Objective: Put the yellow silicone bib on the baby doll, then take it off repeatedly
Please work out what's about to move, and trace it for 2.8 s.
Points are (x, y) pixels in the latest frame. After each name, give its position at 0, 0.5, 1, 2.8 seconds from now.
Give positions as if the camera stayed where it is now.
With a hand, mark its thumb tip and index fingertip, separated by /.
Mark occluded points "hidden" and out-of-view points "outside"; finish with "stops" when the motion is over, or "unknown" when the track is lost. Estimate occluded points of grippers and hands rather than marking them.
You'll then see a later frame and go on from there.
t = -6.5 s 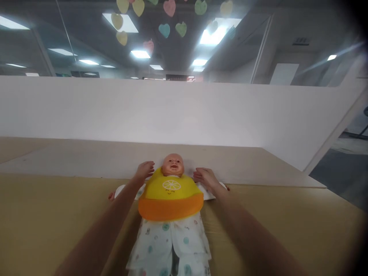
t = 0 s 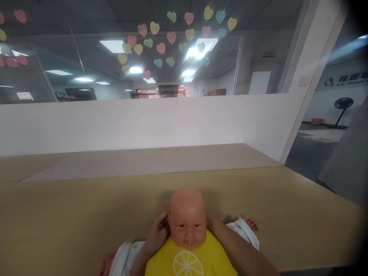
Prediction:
left hand: (173, 227)/(180, 212) (171, 222)/(176, 206) (173, 217)/(178, 210) (159, 213)/(154, 202)

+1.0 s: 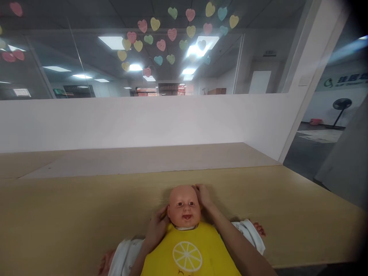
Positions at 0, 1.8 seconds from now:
left hand: (172, 214)/(178, 208) (159, 210)/(154, 200)
right hand: (193, 187)/(194, 195) (198, 179)/(199, 175)

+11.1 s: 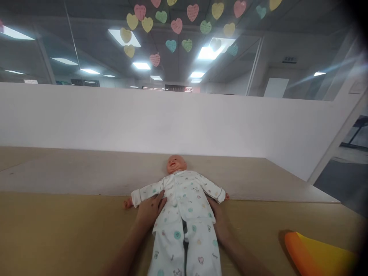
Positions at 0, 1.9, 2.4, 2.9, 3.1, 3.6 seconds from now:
baby doll in white pajamas: (183, 207) (186, 225) (189, 225) (188, 218) (192, 229) (191, 229)
right hand: (202, 205)/(197, 197) outside outside outside outside outside

